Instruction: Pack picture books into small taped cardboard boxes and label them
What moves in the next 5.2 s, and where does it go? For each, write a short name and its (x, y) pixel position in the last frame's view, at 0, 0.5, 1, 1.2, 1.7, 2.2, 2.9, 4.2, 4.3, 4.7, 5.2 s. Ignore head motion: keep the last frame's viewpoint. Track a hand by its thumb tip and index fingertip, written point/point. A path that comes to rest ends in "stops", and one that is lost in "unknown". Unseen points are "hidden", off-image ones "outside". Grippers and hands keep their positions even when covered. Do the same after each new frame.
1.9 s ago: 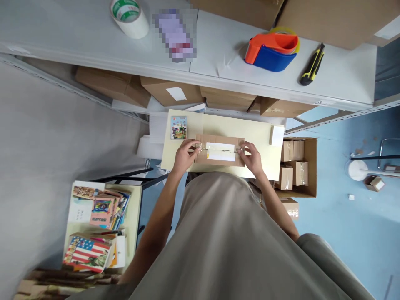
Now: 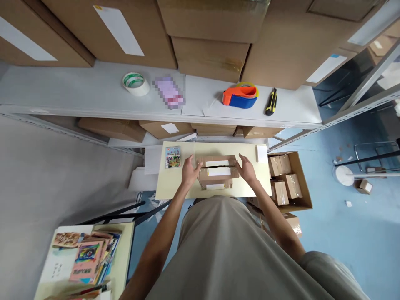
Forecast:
orange and blue tape dispenser: (241, 97) (237, 94) (238, 94) (244, 96) (302, 65) (311, 37) (296, 22) (237, 139) (233, 137) (226, 161) (212, 163)
left hand: (202, 161)/(196, 155) (217, 106)/(200, 90) (205, 109)/(203, 110) (203, 112)/(204, 113) (246, 149)/(219, 122) (234, 137)/(202, 129) (190, 153)/(171, 143) unknown
right hand: (234, 159)/(236, 155) (233, 103)/(239, 90) (232, 99)/(236, 94) (240, 104)/(242, 102) (285, 96)/(285, 81) (280, 90)/(289, 68) (262, 92)/(270, 69) (224, 146)/(230, 145) (224, 149)/(230, 148) (223, 169)/(233, 162) (205, 168)/(223, 164)

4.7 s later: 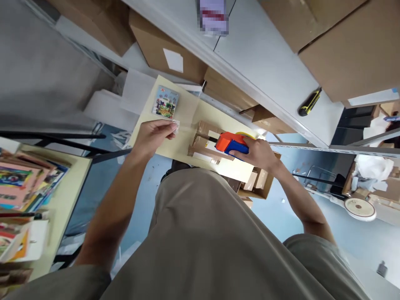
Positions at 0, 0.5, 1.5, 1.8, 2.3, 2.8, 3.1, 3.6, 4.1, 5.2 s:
small brown cardboard box: (208, 145) (208, 145) (203, 136) (206, 137) (210, 140) (212, 142) (215, 144) (219, 145) (222, 145) (218, 145)
orange and blue tape dispenser: (235, 143) (221, 140) (211, 139) (206, 136) (217, 136) (233, 144) (243, 148) (248, 150) (267, 155) (254, 153)
left hand: (180, 123)/(175, 126) (190, 127)/(188, 133) (197, 141)/(194, 121) (200, 140)/(206, 131) (203, 139)/(206, 132) (201, 139)/(205, 131) (203, 142)/(205, 131) (206, 136)/(200, 130) (208, 136)/(204, 136) (203, 134)/(198, 134)
right hand: (229, 151)/(240, 147) (211, 141)/(232, 146) (199, 138)/(221, 145) (194, 137)/(216, 143) (202, 137)/(227, 142) (219, 145)/(238, 153) (233, 150)/(248, 158) (239, 154)/(243, 157) (260, 157)/(268, 161) unknown

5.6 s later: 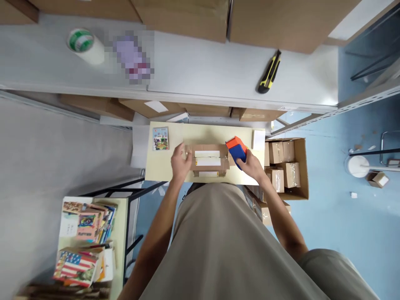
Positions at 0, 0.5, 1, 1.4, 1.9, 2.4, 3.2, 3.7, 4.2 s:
small brown cardboard box: (209, 159) (209, 159) (209, 159) (209, 158) (209, 154) (208, 153) stops
orange and blue tape dispenser: (237, 152) (202, 58) (201, 69) stops
left hand: (191, 149)/(187, 142) (200, 101)/(195, 74) (188, 149)/(184, 142) (201, 157)/(192, 155) (187, 158)/(189, 154) (189, 164)/(192, 157) (181, 154)/(175, 147) (206, 164)/(209, 161) (204, 167)/(187, 146)
right hand: (236, 157)/(240, 154) (193, 79)/(204, 61) (218, 126)/(227, 110) (219, 153)/(228, 151) (234, 155)/(230, 150) (227, 158)/(230, 155) (236, 156)/(240, 151) (219, 150)/(215, 140) (217, 155)/(219, 139)

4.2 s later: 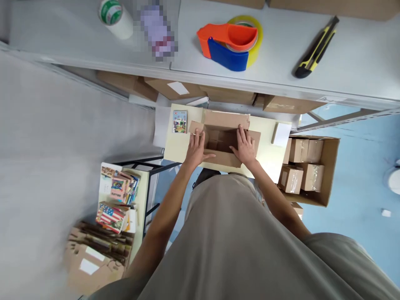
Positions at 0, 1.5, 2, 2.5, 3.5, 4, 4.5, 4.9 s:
small colorful picture book: (180, 122) (180, 122) (181, 119) (180, 120) (205, 137) (222, 144) stops
translucent white foam sheet: (174, 122) (175, 123) (181, 118) (180, 120) (205, 137) (222, 144) stops
left hand: (217, 156)/(204, 132) (158, 123)/(156, 126) (186, 125)/(187, 128) (173, 123)/(177, 126) (196, 134)/(206, 136) (213, 143)/(222, 142) (193, 140)/(196, 133) (195, 141)/(197, 134)
right hand: (232, 145)/(237, 129) (196, 123)/(200, 125) (186, 123)/(188, 123) (178, 126)/(179, 127) (214, 140)/(207, 134) (229, 142)/(225, 141) (254, 140)/(249, 136) (254, 145)/(250, 137)

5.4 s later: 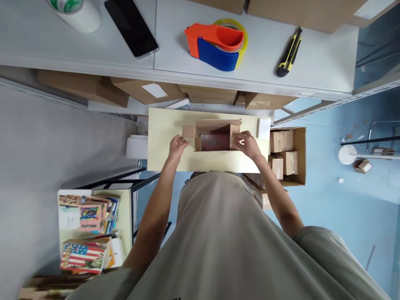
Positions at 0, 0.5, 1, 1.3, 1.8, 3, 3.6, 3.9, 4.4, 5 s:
left hand: (190, 141)/(185, 133) (204, 144)/(206, 138) (199, 139)/(202, 135) (152, 85)/(153, 73) (123, 13)/(121, 7) (207, 132)/(206, 128) (200, 148)/(195, 138) (203, 140)/(192, 120) (199, 140)/(200, 137) (194, 133)/(194, 130)
right hand: (237, 142)/(232, 135) (236, 145)/(233, 136) (232, 136)/(227, 132) (174, 83)/(166, 73) (137, 24)/(129, 3) (234, 139)/(235, 140) (237, 149)/(236, 140) (230, 136)/(239, 119) (238, 138)/(234, 135) (231, 126)/(232, 124)

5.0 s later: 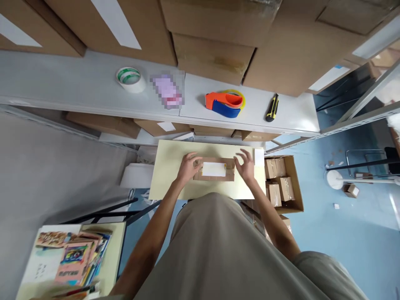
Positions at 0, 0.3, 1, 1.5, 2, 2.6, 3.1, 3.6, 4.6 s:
orange and blue tape dispenser: (225, 103) (223, 103) (217, 154) (208, 168) (201, 179) (199, 183) (215, 177) (207, 166) (204, 166)
left hand: (202, 161)/(202, 158) (211, 117)/(215, 110) (211, 169)/(209, 167) (200, 179)/(200, 172) (181, 173)/(189, 168) (183, 175)/(185, 177) (184, 165)/(183, 170) unknown
right hand: (235, 155)/(234, 153) (222, 111)/(228, 100) (212, 162)/(212, 156) (201, 178)/(206, 171) (198, 194)/(206, 181) (194, 193)/(207, 180) (207, 182)/(229, 183) (200, 170)/(219, 170) (196, 172)/(214, 166)

